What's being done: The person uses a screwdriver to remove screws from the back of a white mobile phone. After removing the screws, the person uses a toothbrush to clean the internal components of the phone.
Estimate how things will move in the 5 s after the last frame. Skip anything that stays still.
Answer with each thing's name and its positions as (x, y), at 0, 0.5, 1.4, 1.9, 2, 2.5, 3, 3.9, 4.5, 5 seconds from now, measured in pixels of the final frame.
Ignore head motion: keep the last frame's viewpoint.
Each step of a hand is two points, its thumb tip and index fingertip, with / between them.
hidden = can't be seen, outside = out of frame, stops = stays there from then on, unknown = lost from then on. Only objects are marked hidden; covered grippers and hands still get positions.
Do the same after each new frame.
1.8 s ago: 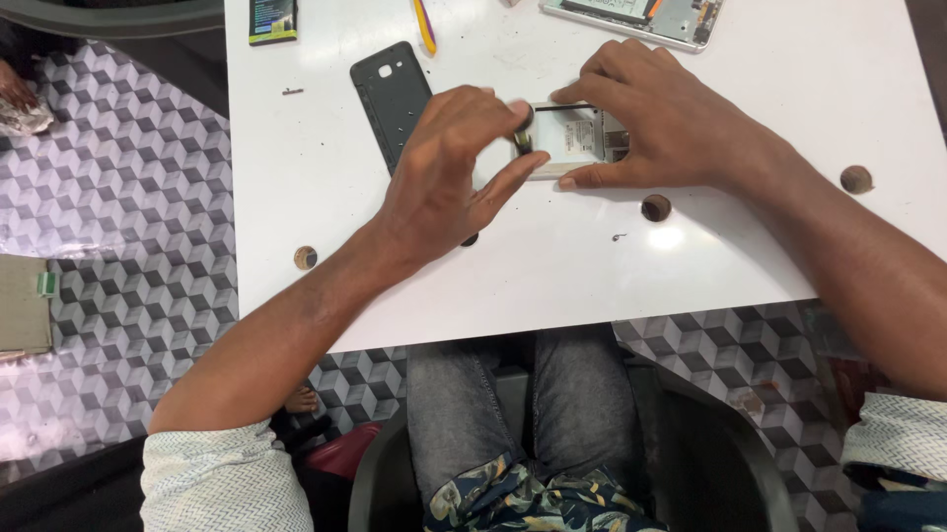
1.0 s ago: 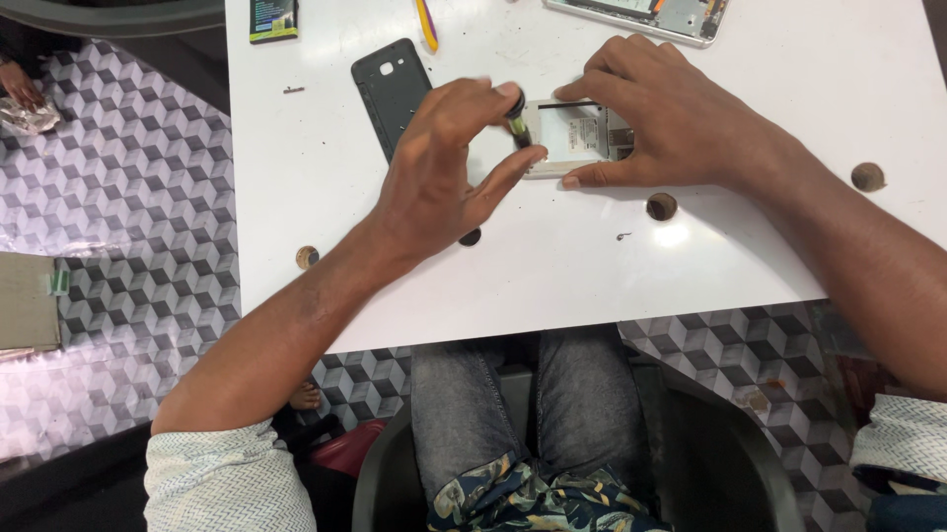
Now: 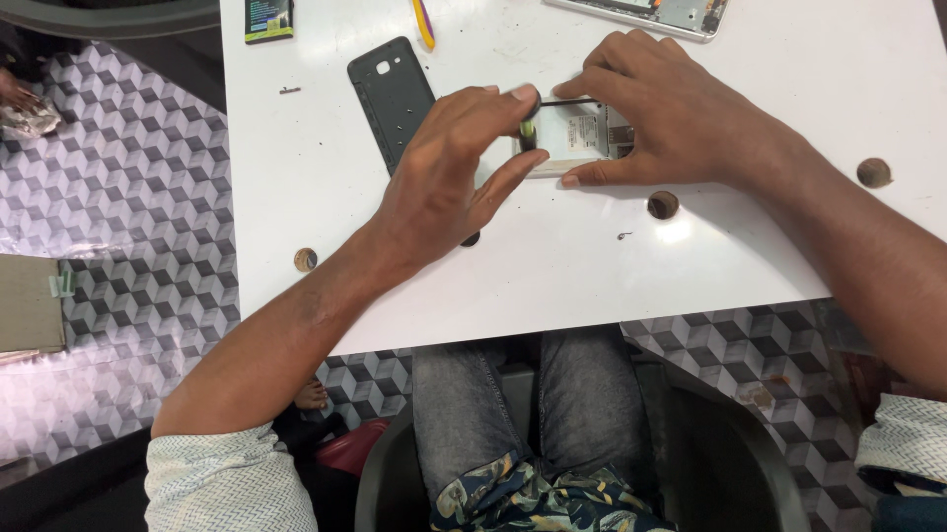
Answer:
green and black screwdriver: (528, 129) (516, 118) stops
left hand: (542, 166)/(520, 106) (534, 163)/(504, 102) (534, 161)/(500, 102) stops

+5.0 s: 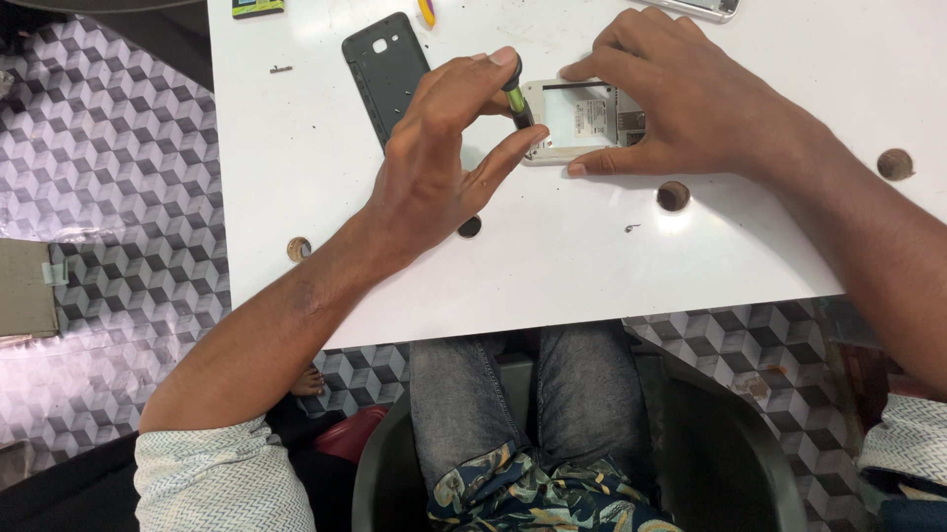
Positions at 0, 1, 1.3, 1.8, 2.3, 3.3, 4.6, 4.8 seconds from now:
green and black screwdriver: (516, 100) (517, 100) (515, 100) (516, 101) (515, 101) (331, 29) (336, 52) (341, 51)
left hand: (538, 144)/(501, 79) (537, 146)/(501, 83) (536, 143)/(499, 81) (538, 145)/(503, 83) (538, 143)/(500, 84) (364, 31)/outside (354, 60)/(342, 13) (362, 55)/(349, 22)

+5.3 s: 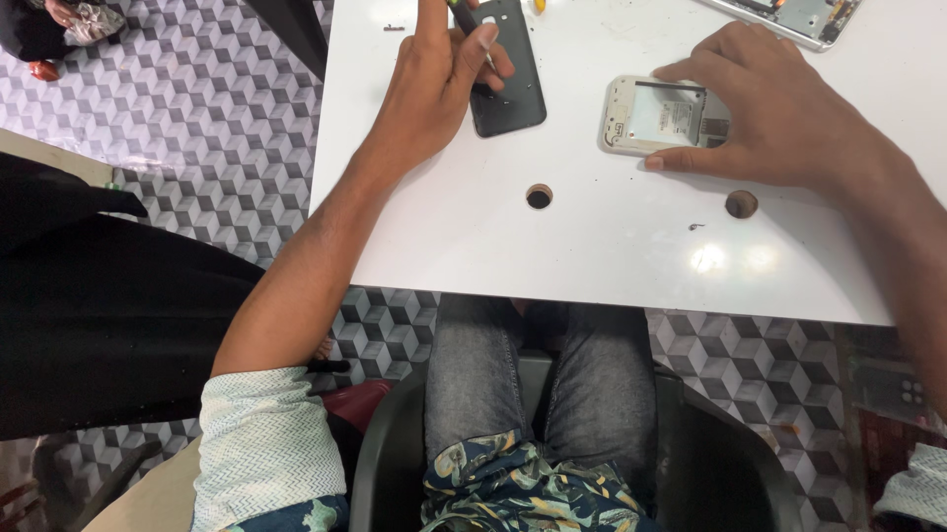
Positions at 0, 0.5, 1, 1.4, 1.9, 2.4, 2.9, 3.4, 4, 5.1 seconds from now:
green and black screwdriver: (466, 18) (458, 26) (493, 33) (620, 31) (601, 39) (601, 45) stops
left hand: (490, 31)/outside (453, 11)/outside (510, 16)/outside (629, 40)/outside (606, 55)/outside (604, 62)/outside (605, 69)/outside stops

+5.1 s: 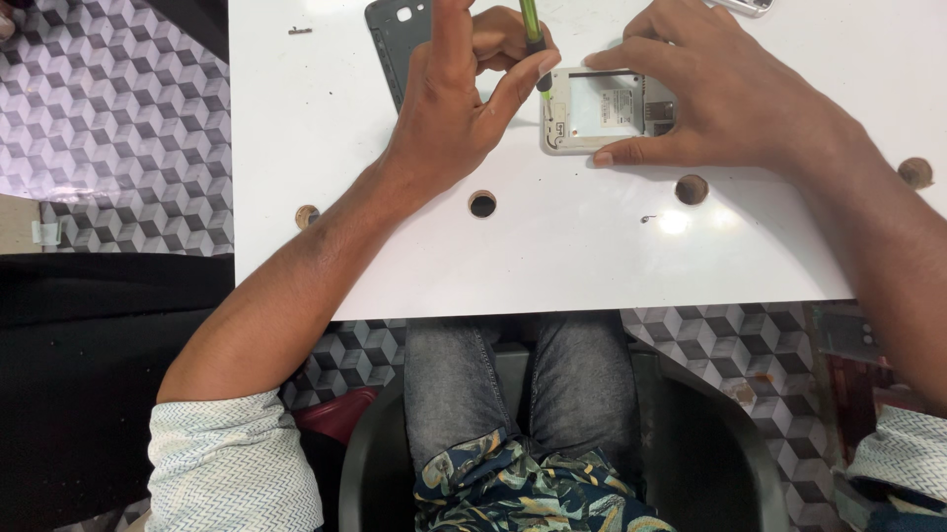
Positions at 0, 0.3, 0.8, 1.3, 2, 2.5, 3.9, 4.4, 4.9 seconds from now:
left hand: (543, 61)/outside (540, 62)/outside (541, 61)/outside (559, 80)/outside (562, 85)/(527, 2) stops

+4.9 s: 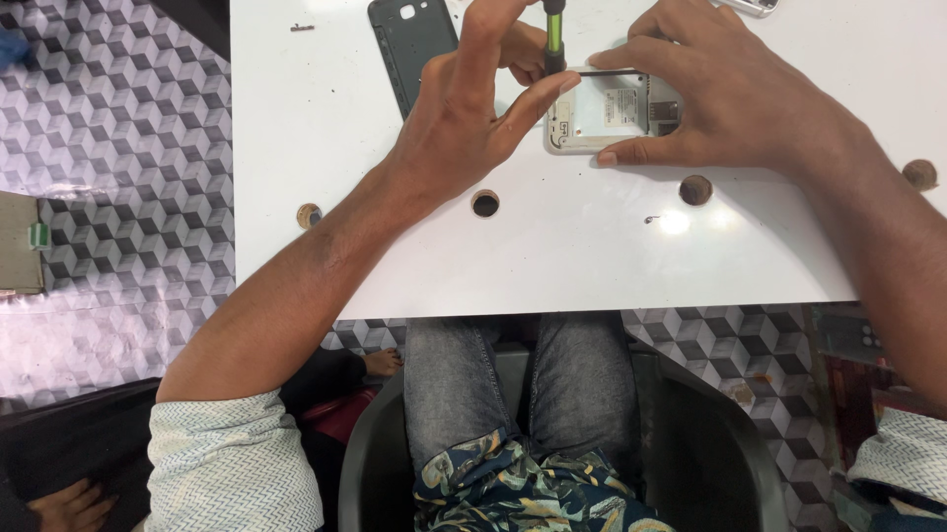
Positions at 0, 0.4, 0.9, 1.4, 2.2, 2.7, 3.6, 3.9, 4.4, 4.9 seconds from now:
green and black screwdriver: (555, 43) (552, 41) (548, 41) (543, 39) (543, 40) (544, 39) (541, 39) (541, 39) (542, 37) (460, 11)
left hand: (565, 85)/(532, 0) (563, 80)/(528, 1) (556, 75)/outside (552, 68)/outside (554, 69)/outside (554, 66)/outside (553, 60)/outside (553, 64)/outside (553, 60)/outside outside

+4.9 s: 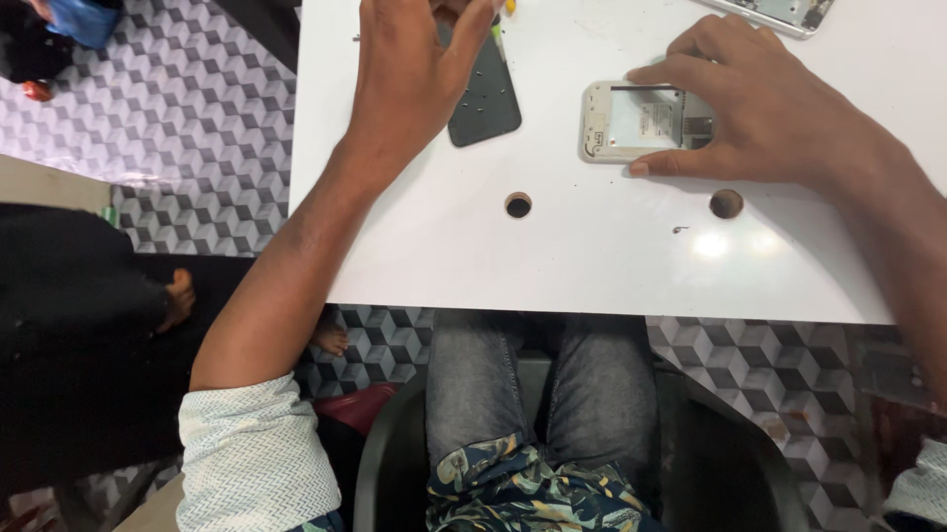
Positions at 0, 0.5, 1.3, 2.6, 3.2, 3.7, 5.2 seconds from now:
green and black screwdriver: (493, 21) (448, 31) (449, 40) (439, 42) (458, 40) (503, 43) (516, 44)
white phone with open back: (664, 123) (666, 121) (667, 120) (670, 125) (662, 132) (652, 134) (633, 140)
left hand: (495, 1)/(479, 3) (463, 19)/(449, 7) (441, 12)/(454, 2) (427, 4)/(454, 16) (461, 10)/outside (509, 47)/outside (518, 69)/outside
right hand: (643, 179)/(652, 79) (645, 177)/(652, 80) (646, 179)/(655, 82) (656, 189)/(656, 84) (685, 189)/(686, 88) (670, 174)/(684, 92) (668, 214)/(673, 93)

